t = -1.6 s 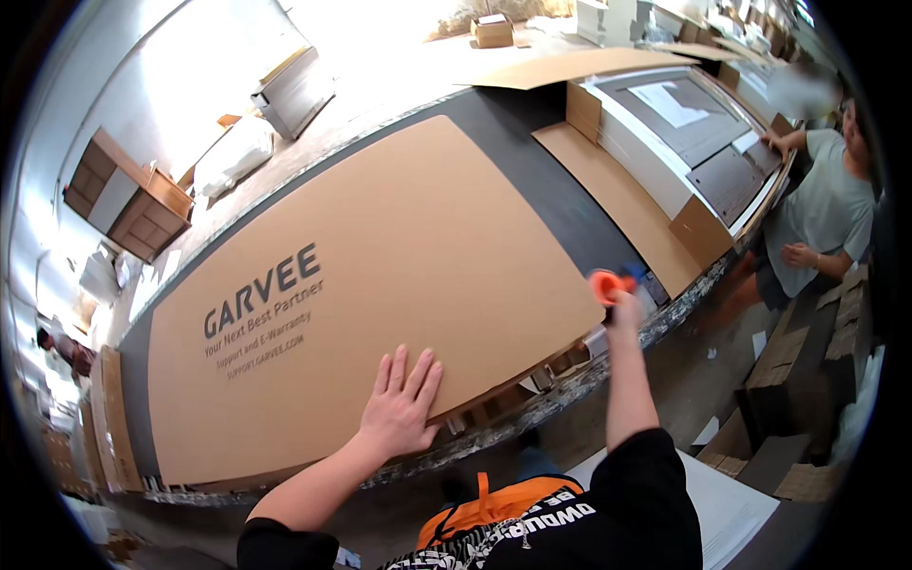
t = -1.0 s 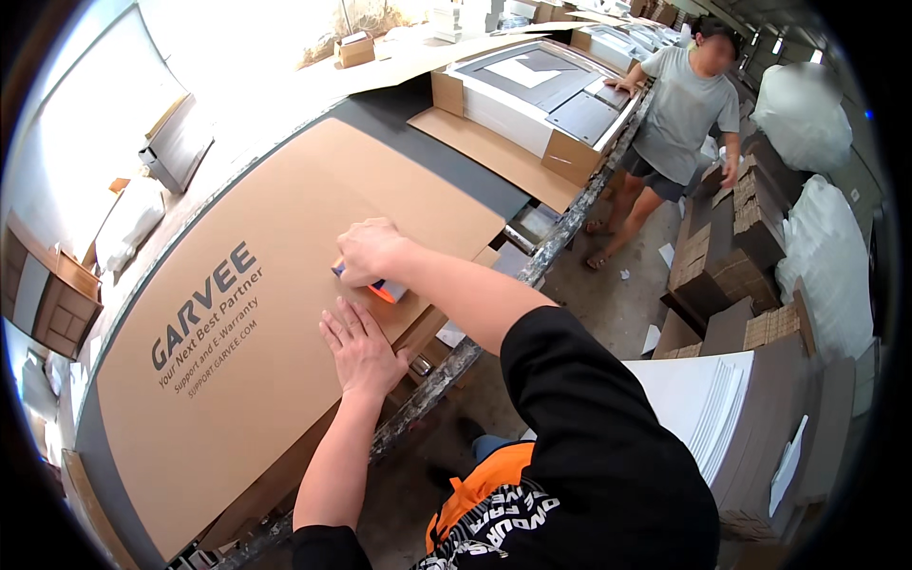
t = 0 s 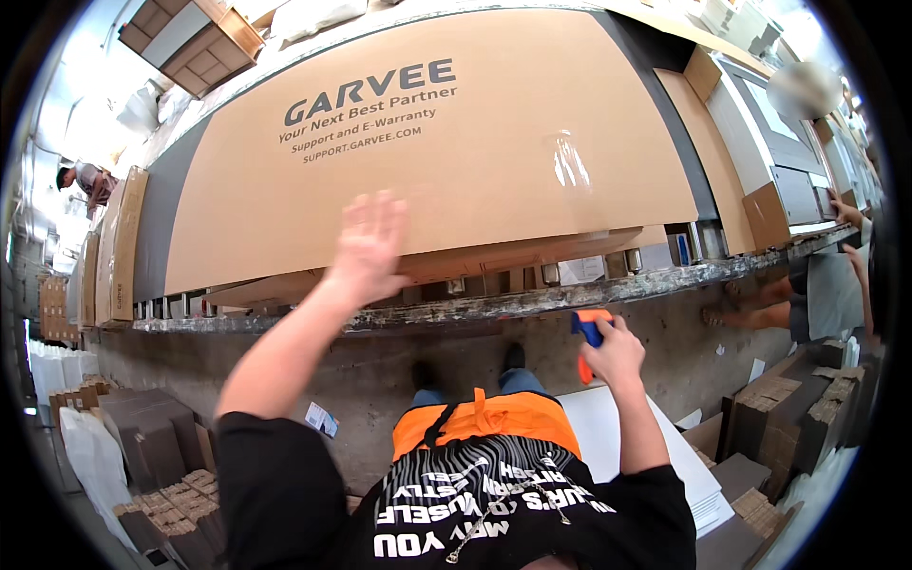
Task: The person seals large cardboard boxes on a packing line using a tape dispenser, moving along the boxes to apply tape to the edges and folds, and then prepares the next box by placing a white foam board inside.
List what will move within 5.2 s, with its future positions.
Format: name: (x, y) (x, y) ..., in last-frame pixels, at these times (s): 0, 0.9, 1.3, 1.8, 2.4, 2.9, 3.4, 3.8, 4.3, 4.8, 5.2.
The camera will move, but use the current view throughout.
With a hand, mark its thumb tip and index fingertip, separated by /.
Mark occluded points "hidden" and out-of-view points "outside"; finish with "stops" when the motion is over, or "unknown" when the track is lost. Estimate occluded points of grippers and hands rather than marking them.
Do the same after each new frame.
large GARVEE cardboard box: (413, 154) (413, 154) (413, 154) (413, 154) (401, 137) (423, 166) (386, 171) (370, 179) (307, 165) (295, 179) (277, 197)
orange and blue tape dispenser: (590, 336) (294, 242) (372, 296) (289, 266) (221, 237) (221, 237) (221, 237) (221, 237) (221, 237) (221, 237) (291, 212)
nearly empty tape roll: (589, 368) (301, 261) (295, 277) (287, 297) (216, 257) (216, 257) (216, 257) (216, 257) (216, 257) (216, 257) (287, 236)
left hand: (405, 284)/(399, 202) (386, 275)/(384, 246) (371, 271)/(369, 244) (230, 292)/(209, 270) (231, 284)/(225, 270) (228, 302)/(226, 289) (231, 314)/(231, 308) (234, 312)/(232, 312) (232, 306)/(225, 297) (256, 316)/(256, 270) (242, 317)/(243, 267)
right hand: (588, 346)/(596, 323) (389, 203)/(406, 190) (413, 313)/(427, 305) (437, 247)/(443, 202) (293, 194)/(297, 161) (287, 81)/(302, 67) (269, 87)/(290, 78) (259, 114)/(275, 94) (291, 301)/(281, 269) (267, 297)/(268, 284) (359, 180)/(378, 175)

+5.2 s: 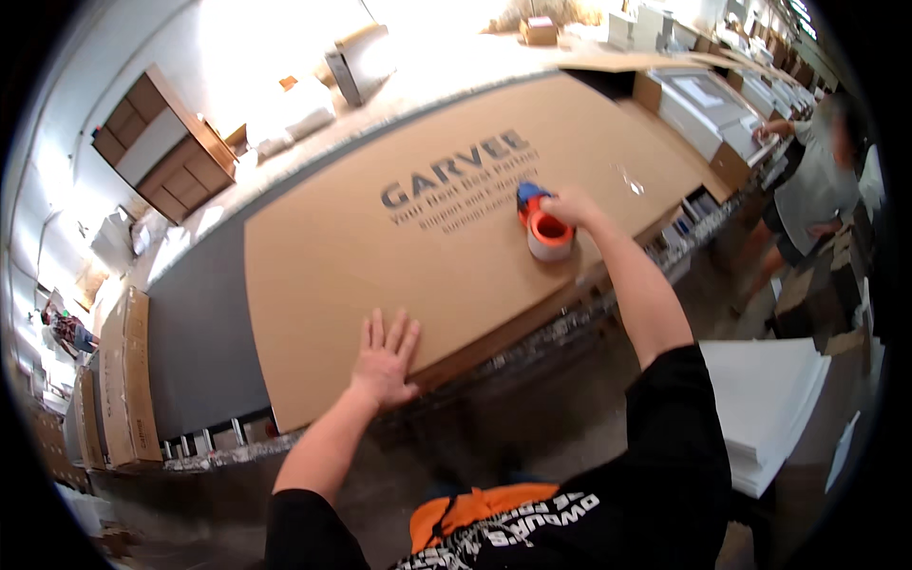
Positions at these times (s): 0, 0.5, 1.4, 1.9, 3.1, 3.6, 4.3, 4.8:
orange and blue tape dispenser: (542, 217) (514, 260) (494, 398) (481, 444) (399, 448) (395, 479) (504, 356) (498, 349)
nearly empty tape roll: (550, 235) (523, 281) (517, 422) (501, 457) hidden hidden hidden hidden
left hand: (418, 390)/(416, 327) (420, 386)/(426, 325) (409, 382)/(425, 331) (384, 398)/(371, 346) (374, 399)/(358, 357) (393, 406)/(404, 409) (297, 413)/(297, 419) (312, 402)/(306, 407)
right hand: (545, 205)/(547, 203) (535, 261)/(515, 240) (517, 386)/(528, 370) (496, 430)/(503, 410) (432, 451)/(424, 423) (472, 436)/(424, 439) (562, 328)/(515, 331) (564, 328)/(516, 328)

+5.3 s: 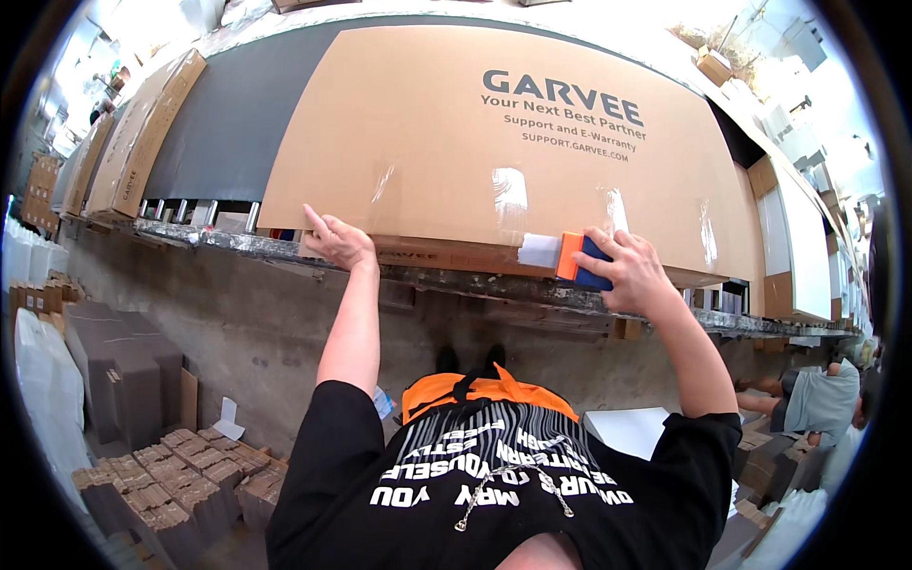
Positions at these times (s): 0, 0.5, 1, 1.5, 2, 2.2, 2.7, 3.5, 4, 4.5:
orange and blue tape dispenser: (584, 259) (575, 261) (576, 274) (571, 276) (564, 242) (497, 248) (673, 313) (446, 381) (313, 394) (222, 416)
nearly empty tape roll: hidden hidden hidden hidden hidden (507, 263) (674, 352) (466, 405) (331, 407) (232, 422)
left hand: (324, 215)/(302, 208) (472, 240)/(472, 204) (479, 241)/(467, 198) (527, 251)/(536, 249) (530, 244)/(549, 233) (536, 271)/(561, 269) (504, 252)/(485, 199) (440, 406)/(446, 376) (323, 418)/(322, 391) (223, 434)/(226, 417)
right hand: (611, 287)/(580, 259) (600, 288)/(571, 259) (600, 309)/(573, 269) (590, 310)/(567, 268) (512, 274)/(510, 253) (529, 257)/(513, 235) (685, 341)/(683, 272) (473, 397)/(428, 347) (337, 434)/(299, 373) (249, 424)/(213, 403)

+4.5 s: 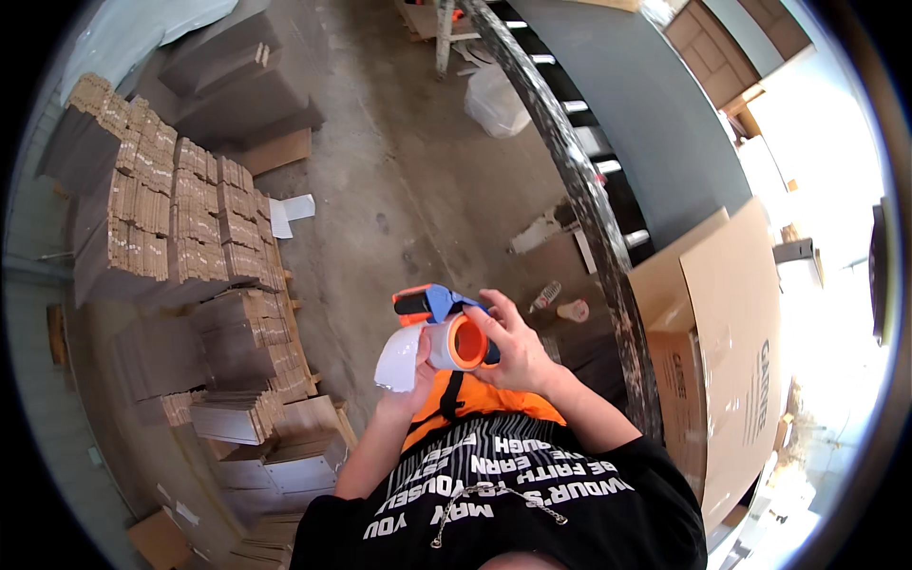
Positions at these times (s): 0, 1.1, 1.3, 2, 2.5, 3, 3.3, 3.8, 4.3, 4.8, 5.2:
orange and blue tape dispenser: (447, 321) (311, 215) (313, 160) (313, 18) outside outside outside outside outside outside outside
nearly empty tape roll: (457, 343) (411, 110) (390, 71) (408, 19) hidden hidden hidden hidden hidden hidden hidden
left hand: (423, 335)/(437, 318) (292, 219)/(299, 207) (294, 164)/(302, 156) (301, 20)/(308, 21) outside outside outside outside outside outside outside
right hand: (476, 367)/(470, 309) (421, 120)/(412, 100) (399, 75)/(398, 58) (420, 26)/(414, 23) (370, 5)/(370, 7) outside outside outside outside outside outside

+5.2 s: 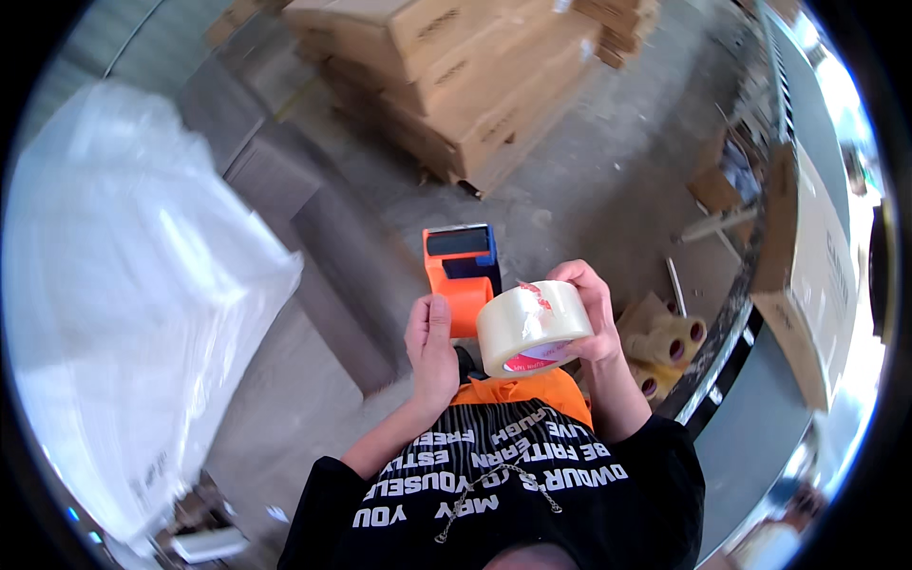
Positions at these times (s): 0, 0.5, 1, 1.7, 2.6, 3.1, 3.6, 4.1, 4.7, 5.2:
orange and blue tape dispenser: (462, 276) (366, 353) (423, 468) (401, 539) outside outside outside outside outside outside
full roll of clear tape: (534, 329) (449, 332) (403, 410) (350, 523) outside outside outside outside outside outside
left hand: (436, 299)/(454, 301) (379, 375)/(347, 378) (393, 473)/(395, 467) (370, 533)/(379, 529) outside outside outside outside outside outside
right hand: (563, 352)/(551, 280) (470, 359)/(465, 338) (444, 409)/(397, 395) (389, 509)/(347, 515) outside outside outside outside outside outside

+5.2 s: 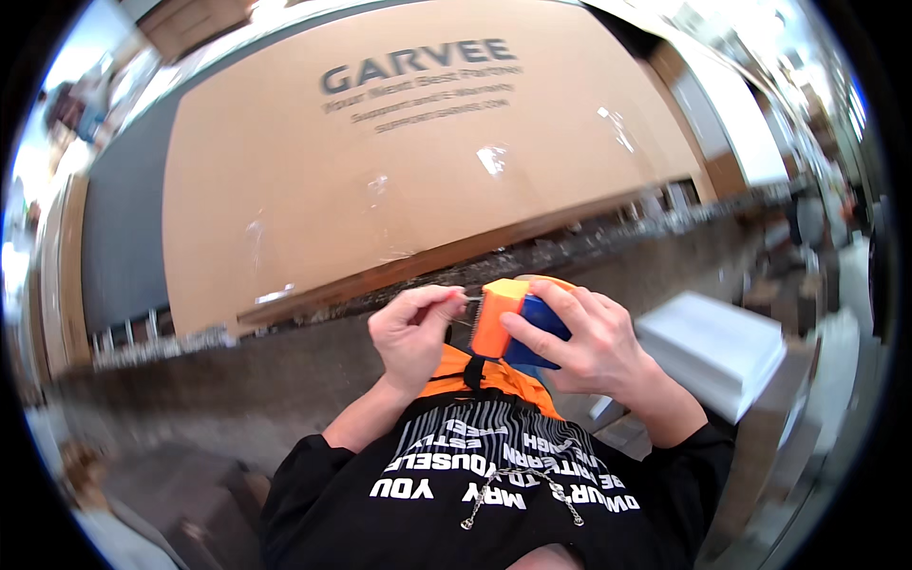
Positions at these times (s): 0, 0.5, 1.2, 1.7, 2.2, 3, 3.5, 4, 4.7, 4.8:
large GARVEE cardboard box: (420, 142) (420, 142) (420, 142) (420, 142) (420, 142) (420, 142) (420, 142) (420, 142) (403, 126) (367, 138)
orange and blue tape dispenser: (516, 322) (565, 226) (534, 227) (527, 229) (637, 197) (661, 207) (696, 319) (696, 208) (527, 119) (527, 119)
full roll of clear tape: (544, 285) (571, 245) (599, 202) (557, 233) (658, 201) (674, 214) (705, 326) (691, 231) (516, 144) (516, 144)
left hand: (455, 299)/(450, 289) (373, 270)/(372, 276) (367, 253)/(335, 264) (432, 236)/(418, 213) (455, 226)/(436, 199) (629, 198)/(614, 157) (492, 250)/(479, 182) (324, 305)/(264, 244) (310, 239)/(260, 275) (302, 253)/(264, 305)
right hand: (543, 345)/(512, 315) (606, 234)/(558, 214) (571, 245)/(538, 216) (534, 270)/(521, 239) (646, 227)/(637, 210) (655, 212)/(650, 195) (697, 317)/(683, 307) (708, 220)/(693, 173) (579, 135)/(606, 121) (581, 142)/(601, 132)

